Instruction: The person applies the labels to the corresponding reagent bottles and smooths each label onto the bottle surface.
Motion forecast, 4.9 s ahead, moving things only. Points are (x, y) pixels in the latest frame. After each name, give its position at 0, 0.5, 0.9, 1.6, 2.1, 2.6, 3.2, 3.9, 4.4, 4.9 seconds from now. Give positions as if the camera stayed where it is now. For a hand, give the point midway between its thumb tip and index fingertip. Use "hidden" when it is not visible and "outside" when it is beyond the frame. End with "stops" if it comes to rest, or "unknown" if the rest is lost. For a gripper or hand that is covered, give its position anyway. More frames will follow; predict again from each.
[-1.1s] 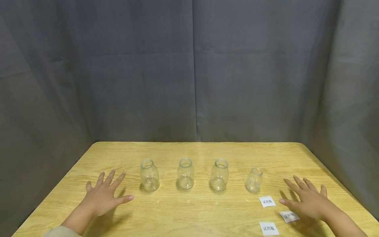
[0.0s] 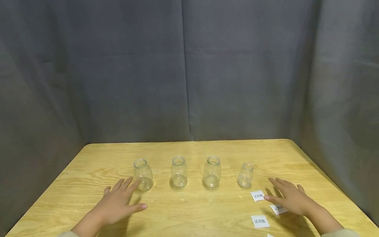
left hand: (148, 187) (160, 186) (174, 183) (206, 186) (224, 187) (241, 190) (245, 188) (248, 187) (252, 192) (253, 193)
right hand: (263, 184) (258, 182) (257, 183) (262, 183) (262, 183) (261, 183) (259, 188) (255, 188) (256, 188) (258, 188)

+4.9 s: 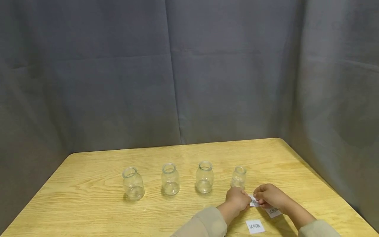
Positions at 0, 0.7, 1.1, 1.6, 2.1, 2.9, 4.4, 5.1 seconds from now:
white printed label: (254, 201) (250, 194) (239, 182) (231, 174) (227, 174) (224, 175) (216, 176) (214, 188)
left hand: (247, 196) (240, 189) (232, 175) (223, 168) (221, 168) (218, 175) (209, 176) (208, 182)
right hand: (252, 190) (249, 185) (240, 174) (229, 171) (226, 171) (224, 171) (219, 173) (214, 179)

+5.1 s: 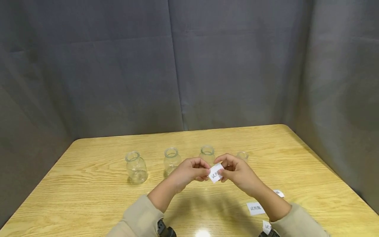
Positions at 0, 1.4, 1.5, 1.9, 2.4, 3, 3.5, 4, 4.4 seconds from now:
white printed label: (216, 173) (212, 176) (211, 175) (209, 172) (209, 176) (209, 174) (210, 182) (210, 183) (216, 185)
left hand: (210, 167) (204, 173) (203, 172) (203, 170) (208, 172) (205, 170) (202, 175) (201, 176) (199, 179)
right hand: (216, 164) (212, 167) (213, 165) (213, 169) (209, 174) (210, 170) (211, 177) (213, 179) (217, 177)

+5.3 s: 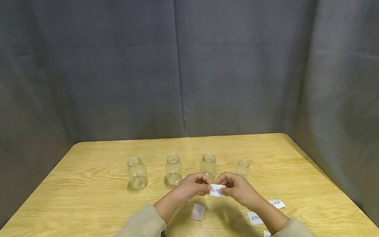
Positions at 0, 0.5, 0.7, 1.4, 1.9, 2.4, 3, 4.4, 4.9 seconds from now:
white printed label: (217, 190) (231, 187) (236, 184) (243, 182) stops
left hand: (211, 182) (224, 180) (229, 178) (236, 177) (238, 175) stops
right hand: (217, 183) (231, 181) (237, 181) (245, 179) (247, 176) (247, 175) (245, 174) stops

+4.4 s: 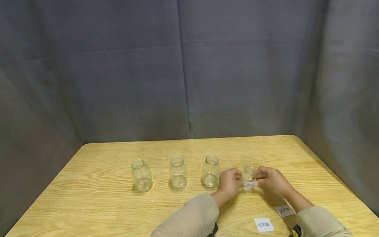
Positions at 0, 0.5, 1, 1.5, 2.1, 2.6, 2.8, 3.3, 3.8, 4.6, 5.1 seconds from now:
white printed label: (264, 224) (264, 224) (264, 224) (264, 224) (264, 224) (264, 224) (264, 224) (264, 225) (257, 214) (247, 191) (239, 191)
left hand: (242, 177) (243, 177) (243, 177) (243, 185) (245, 202) (244, 205) (246, 205) (251, 208) (251, 206) (241, 184) (230, 184)
right hand: (249, 177) (250, 178) (254, 176) (259, 181) (261, 207) (262, 216) (262, 217) (261, 218) (256, 207) (246, 186) (237, 184)

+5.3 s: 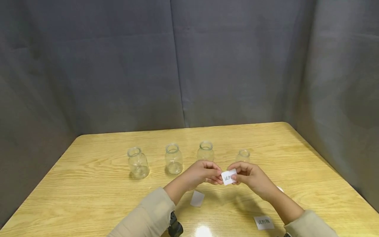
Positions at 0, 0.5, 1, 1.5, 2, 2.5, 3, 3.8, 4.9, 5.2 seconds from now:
white printed label: (229, 177) (226, 179) (225, 178) (221, 176) (216, 174) (215, 177) (215, 179) (219, 182) (231, 183) (226, 185)
blank label backing paper: hidden hidden hidden hidden hidden hidden hidden (211, 181) (216, 202) (215, 202)
left hand: (221, 170) (218, 173) (217, 173) (213, 171) (210, 170) (214, 173) (215, 175) (209, 175) (215, 187) (217, 180)
right hand: (228, 170) (225, 171) (224, 171) (221, 168) (224, 171) (215, 176) (214, 177) (217, 176) (229, 177) (223, 176)

